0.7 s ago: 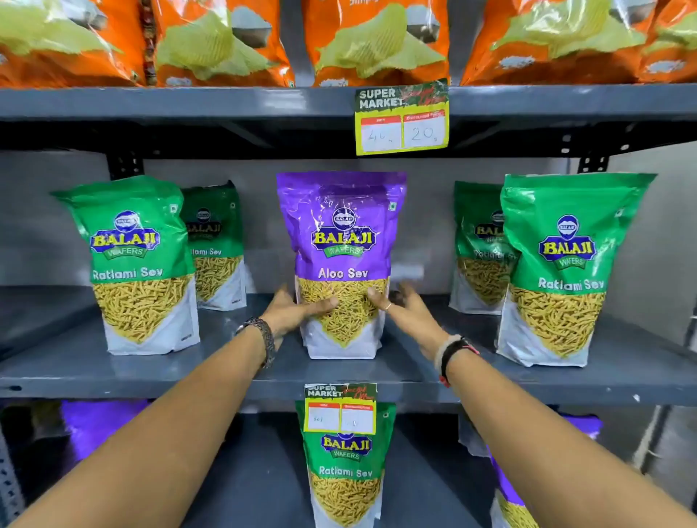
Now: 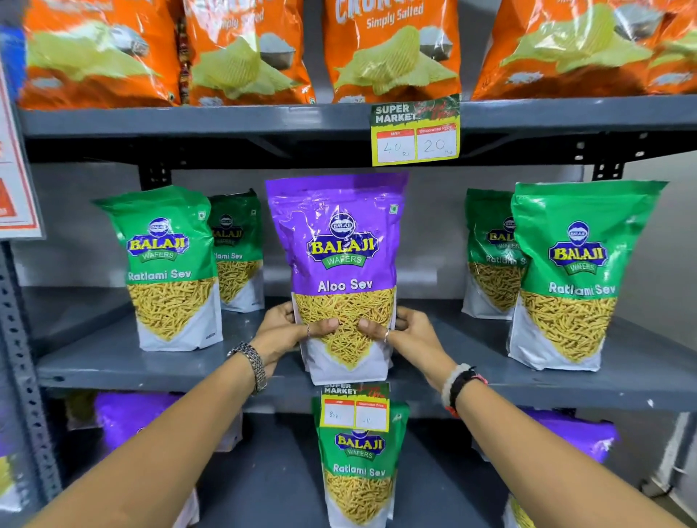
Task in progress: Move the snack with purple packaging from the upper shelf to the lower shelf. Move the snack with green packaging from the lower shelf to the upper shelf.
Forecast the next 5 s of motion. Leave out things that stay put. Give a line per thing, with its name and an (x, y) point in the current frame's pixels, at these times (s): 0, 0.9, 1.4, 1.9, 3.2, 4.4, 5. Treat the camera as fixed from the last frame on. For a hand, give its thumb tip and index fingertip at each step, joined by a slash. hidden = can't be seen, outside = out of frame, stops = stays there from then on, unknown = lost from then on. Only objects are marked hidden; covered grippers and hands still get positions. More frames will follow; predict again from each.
purple Balaji Aloo Sev packet: (342, 278) (448, 467) (466, 490) (456, 469) (452, 476) stops
green Balaji Ratlami Sev packet: (359, 462) (359, 462) (359, 462) (359, 462) (327, 481) (316, 293) (354, 272)
left hand: (333, 328)/(327, 311) outside/(407, 465) outside/(429, 494) (453, 519)/(422, 474) outside/(310, 512) (306, 345)/(297, 331) (338, 329)/(328, 303)
right hand: (362, 327)/(367, 317) outside/(470, 497) outside/(486, 516) (462, 519)/(487, 505) outside/(356, 504) (343, 336)/(359, 324) (375, 315)/(385, 305)

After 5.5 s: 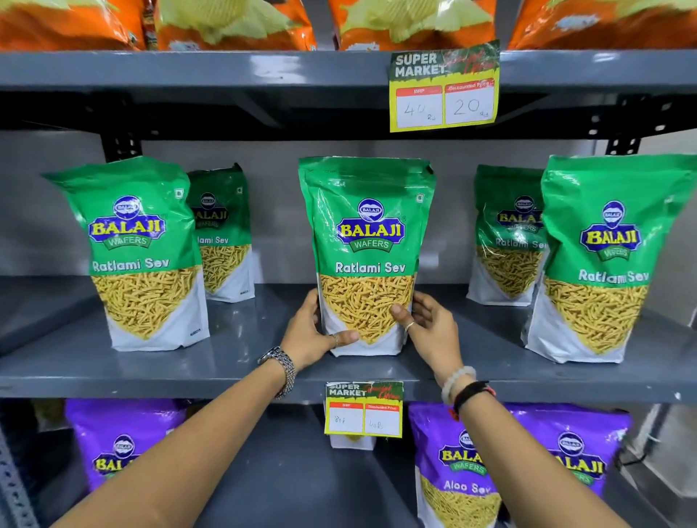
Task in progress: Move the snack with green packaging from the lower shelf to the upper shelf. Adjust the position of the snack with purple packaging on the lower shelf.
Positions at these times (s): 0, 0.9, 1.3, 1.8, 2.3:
purple Balaji Aloo Sev packet: (463, 474) (463, 474) (466, 472) (424, 469) (362, 467)
green Balaji Ratlami Sev packet: (367, 257) (366, 290) stops
left hand: (360, 337)/(335, 291) (410, 509)/(414, 487) (443, 515)/(418, 477) (406, 510)/(388, 489) (348, 509)/(332, 488)
right hand: (391, 308)/(401, 293) (475, 449)/(476, 444) (477, 523)/(494, 498) (435, 514)/(445, 496) (379, 504)/(392, 492)

